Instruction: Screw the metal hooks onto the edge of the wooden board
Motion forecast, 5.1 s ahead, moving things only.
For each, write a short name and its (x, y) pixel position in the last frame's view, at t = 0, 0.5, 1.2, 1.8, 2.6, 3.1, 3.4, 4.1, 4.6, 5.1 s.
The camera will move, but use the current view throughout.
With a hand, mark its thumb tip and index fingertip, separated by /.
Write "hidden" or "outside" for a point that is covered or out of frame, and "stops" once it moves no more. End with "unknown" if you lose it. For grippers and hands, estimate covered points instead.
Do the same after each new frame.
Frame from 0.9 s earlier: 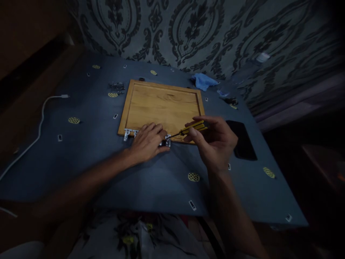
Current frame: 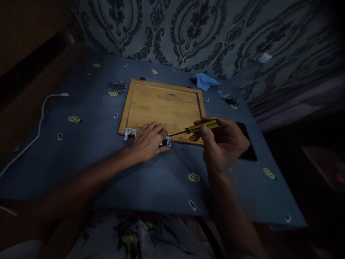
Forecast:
yellow and black screwdriver: (195, 128) (191, 129) (189, 130) (189, 130) (191, 130) (188, 129) (189, 131) (195, 130) (191, 131) (186, 135)
right hand: (199, 123)/(202, 122) (191, 127)/(195, 123) (190, 128)/(192, 123) (185, 129)/(191, 126) (186, 127)/(198, 127) (190, 128)/(191, 122) (188, 129)/(195, 126) (200, 126)/(208, 127) (189, 128)/(199, 127) (184, 138)/(188, 134)

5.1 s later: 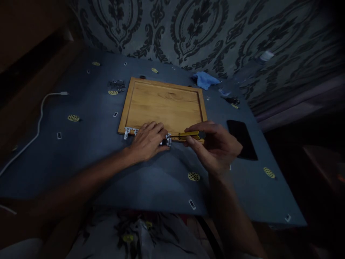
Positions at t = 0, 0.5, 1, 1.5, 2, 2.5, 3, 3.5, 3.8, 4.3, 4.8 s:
yellow and black screwdriver: (186, 135) (190, 129) stops
right hand: (183, 137)/(188, 133) (191, 124)/(191, 123) (182, 131)/(190, 129) (191, 125)/(197, 128) (185, 128)/(189, 127) (185, 128)/(188, 125) (185, 126)/(194, 131) (187, 127)/(188, 121) (188, 127)/(188, 123) (194, 125)/(194, 122) (190, 128)/(189, 123)

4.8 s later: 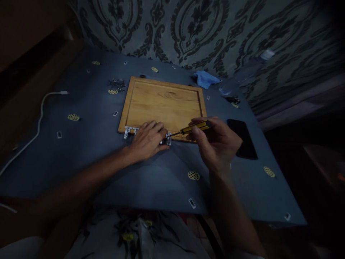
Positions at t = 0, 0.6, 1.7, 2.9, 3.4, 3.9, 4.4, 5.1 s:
yellow and black screwdriver: (190, 129) (191, 127) (189, 129) (189, 130) (189, 130) (189, 130) (203, 129) (192, 128)
right hand: (189, 127)/(189, 122) (194, 123)/(193, 114) (189, 127)/(191, 114) (182, 128)/(196, 131) (185, 128)/(189, 124) (185, 128)/(192, 127) (205, 125)/(214, 124) (190, 126)/(197, 125)

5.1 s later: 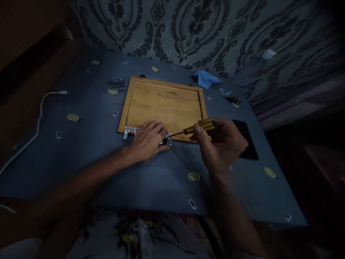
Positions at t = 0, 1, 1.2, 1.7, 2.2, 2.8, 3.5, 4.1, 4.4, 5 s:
yellow and black screwdriver: (192, 129) (190, 130) (197, 129) (192, 129) (190, 129) (190, 129) (198, 129) (200, 128) (207, 127) (200, 127)
left hand: (167, 147)/(164, 136) (168, 147)/(164, 136) (168, 146)/(165, 136) (171, 148)/(164, 136) (170, 147)/(164, 136) (169, 146)/(164, 136) (169, 147)/(165, 135) (170, 147)/(165, 136) (168, 146)/(164, 136) (168, 143)/(165, 129)
right hand: (191, 126)/(198, 126) (188, 129)/(192, 123) (196, 125)/(201, 123) (191, 127)/(194, 125) (187, 127)/(190, 124) (186, 128)/(189, 123) (198, 126)/(202, 123) (199, 124)/(203, 123) (206, 121)/(210, 123) (201, 119)/(204, 123)

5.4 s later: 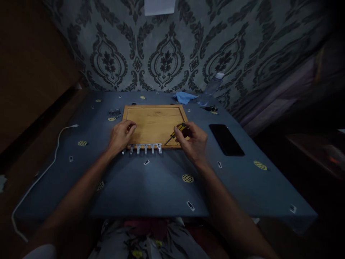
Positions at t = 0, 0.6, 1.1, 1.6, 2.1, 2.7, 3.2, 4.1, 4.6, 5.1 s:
yellow and black screwdriver: (175, 134) (174, 132) (170, 130) (161, 131) (152, 132) stops
small metal hook: hidden hidden hidden hidden hidden hidden hidden (109, 117) (116, 128) (116, 128)
left hand: (135, 125)/(136, 127) (122, 124)/(122, 128) (122, 124)/(122, 128) (122, 125)/(122, 128) (121, 124)/(121, 127) (102, 122)/(104, 119) (108, 115)/(110, 115) (110, 116)/(109, 117) (108, 114)/(109, 113) (106, 117)/(108, 115)
right hand: (174, 128)/(177, 130) (171, 130)/(175, 136) (166, 134)/(174, 139) (161, 136)/(161, 135) (155, 129)/(153, 130) (144, 165)/(148, 170) stops

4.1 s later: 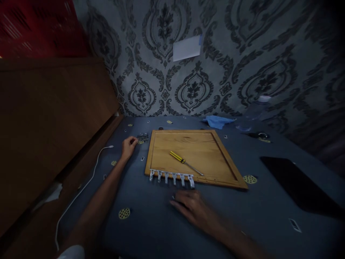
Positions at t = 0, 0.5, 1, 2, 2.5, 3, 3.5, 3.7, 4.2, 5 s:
small metal hook: (137, 140) (143, 151) (143, 151) (142, 154) (154, 179) hidden hidden hidden hidden hidden
left hand: (139, 139)/(138, 140) (137, 138)/(138, 137) (136, 140)/(137, 138) (141, 155)/(140, 157) (159, 186)/(155, 186) (166, 194)/(166, 197) (170, 202)/(172, 204) (170, 201)/(171, 203) (170, 200)/(169, 201) (170, 202)/(171, 205)
right hand: (171, 202)/(176, 209) (171, 201)/(176, 209) (170, 200)/(177, 209) (169, 203)/(177, 210) (167, 208)/(165, 197) (166, 205)/(169, 205) (170, 203)/(173, 204) stops

